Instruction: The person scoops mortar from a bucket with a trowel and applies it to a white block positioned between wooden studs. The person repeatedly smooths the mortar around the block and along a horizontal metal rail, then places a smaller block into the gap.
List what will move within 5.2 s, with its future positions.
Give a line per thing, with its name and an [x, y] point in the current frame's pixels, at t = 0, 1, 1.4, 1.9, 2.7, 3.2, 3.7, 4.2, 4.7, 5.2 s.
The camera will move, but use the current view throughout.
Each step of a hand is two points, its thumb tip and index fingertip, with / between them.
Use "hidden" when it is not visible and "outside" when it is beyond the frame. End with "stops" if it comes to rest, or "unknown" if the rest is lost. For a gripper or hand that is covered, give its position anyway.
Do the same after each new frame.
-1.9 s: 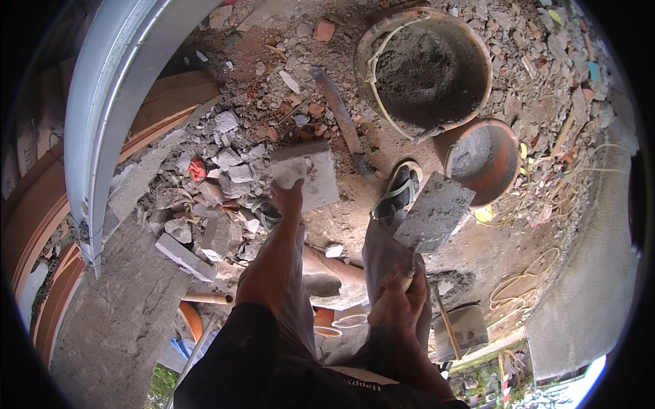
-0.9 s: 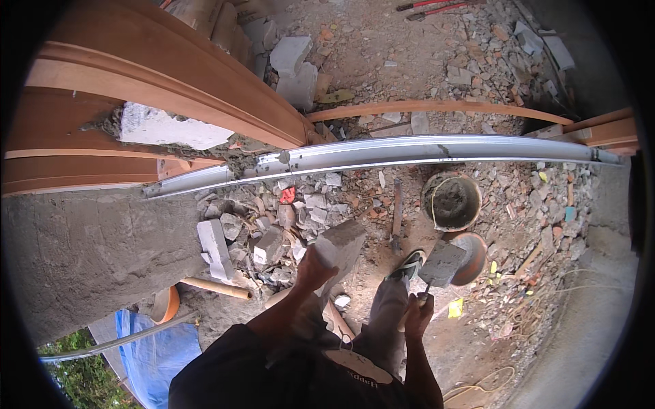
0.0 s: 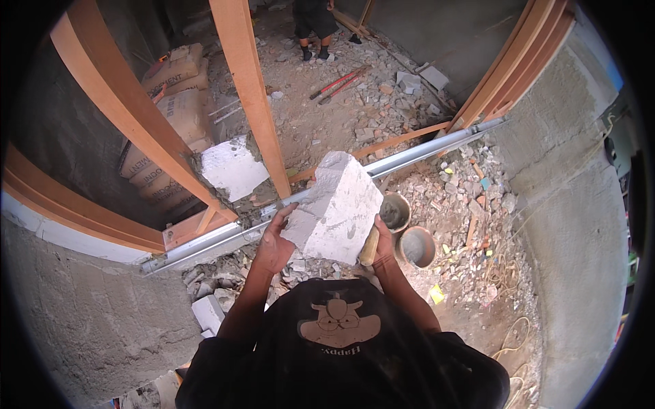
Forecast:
large white concrete block: [336, 210] [212, 174] [209, 170] [219, 175] [225, 177] [234, 196] [299, 231] [354, 260] [365, 305] [374, 327]
trowel with wooden handle: [372, 237] [313, 157] [350, 179] [350, 192] [362, 201] [348, 189] [349, 202] [390, 204] [398, 263] [347, 317]
left hand: [273, 230]/[294, 205] [211, 211]/[198, 184] [207, 204]/[194, 179] [215, 205]/[204, 181] [216, 209]/[210, 185] [229, 229]/[220, 203] [292, 246]/[288, 238] [359, 274]/[346, 275] [359, 334]/[310, 306] [373, 353]/[342, 342]
right hand: [375, 215]/[360, 208] [299, 179]/[305, 162] [331, 206]/[339, 203] [340, 218]/[344, 211] [342, 228]/[349, 224] [335, 218]/[338, 209] [341, 225]/[340, 217] [381, 232]/[378, 230] [380, 265]/[372, 275] [366, 306]/[365, 311]

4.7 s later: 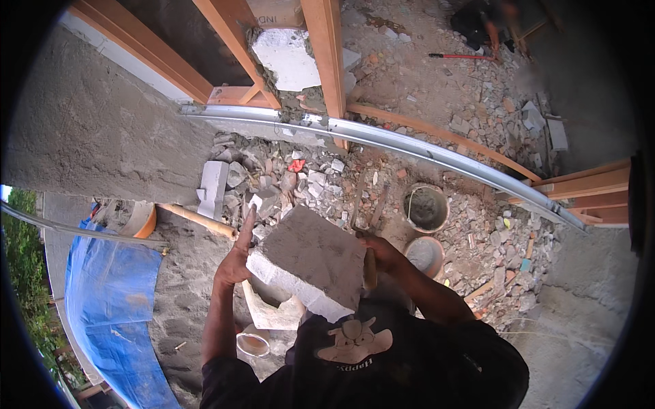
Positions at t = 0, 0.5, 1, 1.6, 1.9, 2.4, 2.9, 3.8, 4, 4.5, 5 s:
large white concrete block: [309, 261] [307, 288] [270, 267] [272, 228] [273, 229] [275, 234] stops
trowel with wooden handle: [366, 248] [288, 258] [319, 210] [331, 209] [324, 202] [315, 205] stops
small white block fragment: [315, 190] [315, 190] [315, 190] [315, 190] [315, 190] [314, 191] [307, 189] [312, 95] stops
left hand: [273, 277]/[260, 217] [281, 307]/[266, 273] [275, 284]/[250, 275] [277, 240]/[260, 234] [276, 238]/[259, 234] [280, 242]/[262, 243] stops
right hand: [359, 239]/[347, 242] [322, 266]/[319, 269] [340, 228]/[344, 231] [345, 221]/[348, 215] [339, 208]/[338, 200] [321, 188]/[314, 186] [315, 190]/[314, 181] [322, 90]/[328, 84] [321, 87]/[327, 82] [321, 88]/[330, 82] [318, 95]/[331, 92]

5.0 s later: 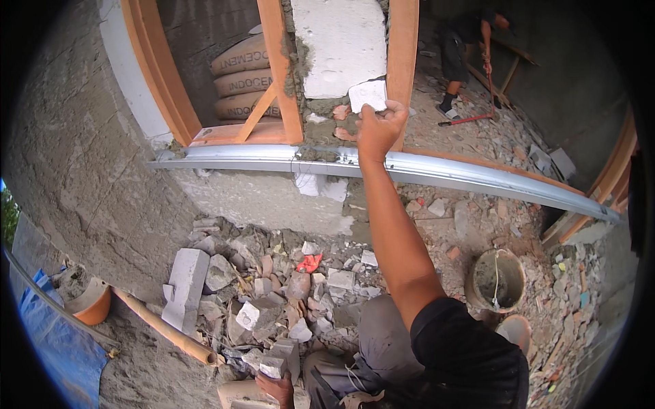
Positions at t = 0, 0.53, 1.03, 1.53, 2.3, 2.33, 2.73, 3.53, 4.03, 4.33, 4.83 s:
right hand: [367, 105]/[386, 102] [361, 108]/[358, 107] [355, 100]/[363, 109] [357, 97]/[361, 108] [358, 86]/[358, 96] [357, 86]/[357, 96] [359, 86]/[352, 95] [372, 88]/[359, 90] [379, 88]/[363, 92] [379, 88]/[362, 101] [377, 89]/[361, 93]

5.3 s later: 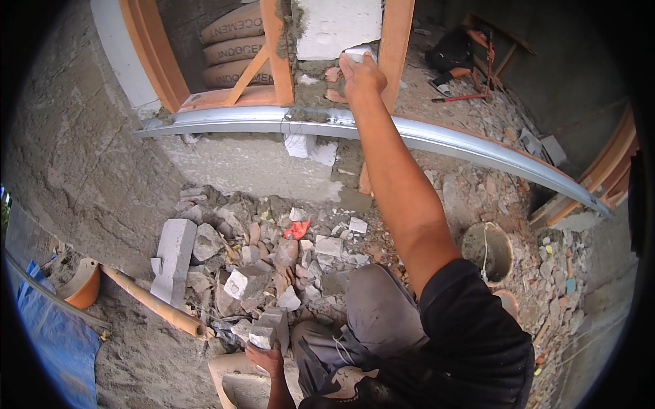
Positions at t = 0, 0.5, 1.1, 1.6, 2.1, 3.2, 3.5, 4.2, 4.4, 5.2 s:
trowel with wooden handle: [336, 283] [336, 283] [336, 283] [336, 283] [336, 283] [336, 283] [336, 283] [350, 281] [348, 282] [323, 229]
mortar bucket with rope handle: [486, 253] [486, 253] [486, 253] [486, 253] [485, 252] [345, 230] [302, 237] [305, 231] [302, 234] [309, 244]
left hand: [277, 343]/[248, 342] [276, 342]/[247, 343] [276, 343]/[247, 342] [269, 344]/[241, 341] [258, 337]/[232, 333] [299, 281]/[301, 280] [283, 264]/[268, 265] [284, 246]/[281, 256] [282, 256]/[281, 258] [294, 272]/[291, 271]
right hand: [375, 53]/[355, 57] [376, 50]/[353, 63] [369, 51]/[348, 57] [371, 103]/[358, 110] [477, 241]/[486, 246] [375, 176]/[371, 190] [307, 201]/[308, 212] [363, 273]/[364, 259] [368, 284]/[364, 272] [346, 231]/[341, 225]

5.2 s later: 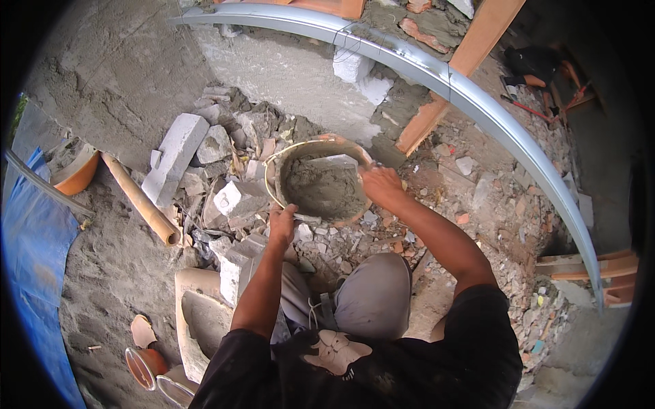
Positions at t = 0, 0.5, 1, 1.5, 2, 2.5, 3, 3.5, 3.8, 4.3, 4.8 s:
trowel with wooden handle: [344, 170] [342, 193] [350, 197] [382, 195] [496, 50] [487, 43] [488, 50] [441, 62] [457, 50] [362, 193] [344, 194]
right hand: [367, 181]/[364, 174] [356, 200]/[359, 202] [347, 200]/[354, 205] [426, 214]/[415, 194] [535, 74]/[519, 79] [530, 66]/[529, 78] [526, 82]/[535, 76] [513, 116]/[513, 107] [505, 92]/[495, 92] [383, 202]/[382, 193] [356, 199]/[358, 192]

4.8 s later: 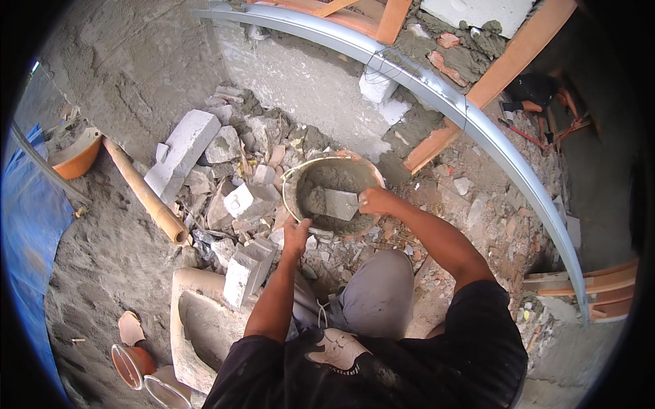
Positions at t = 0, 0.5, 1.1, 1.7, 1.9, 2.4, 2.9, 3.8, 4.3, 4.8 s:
trowel with wooden handle: [346, 204] [422, 213] [510, 91] [544, 46] [513, 76] [498, 74] [490, 74] [531, 74] [470, 70] [448, 33]
right hand: [364, 210]/[365, 204] [465, 232]/[452, 211] [534, 136]/[534, 137] [579, 84]/[577, 71] [560, 118]/[561, 103] [512, 120]/[512, 122] [521, 105]/[520, 102] [538, 104]/[535, 110] [456, 80]/[442, 82] [472, 35]/[450, 20]

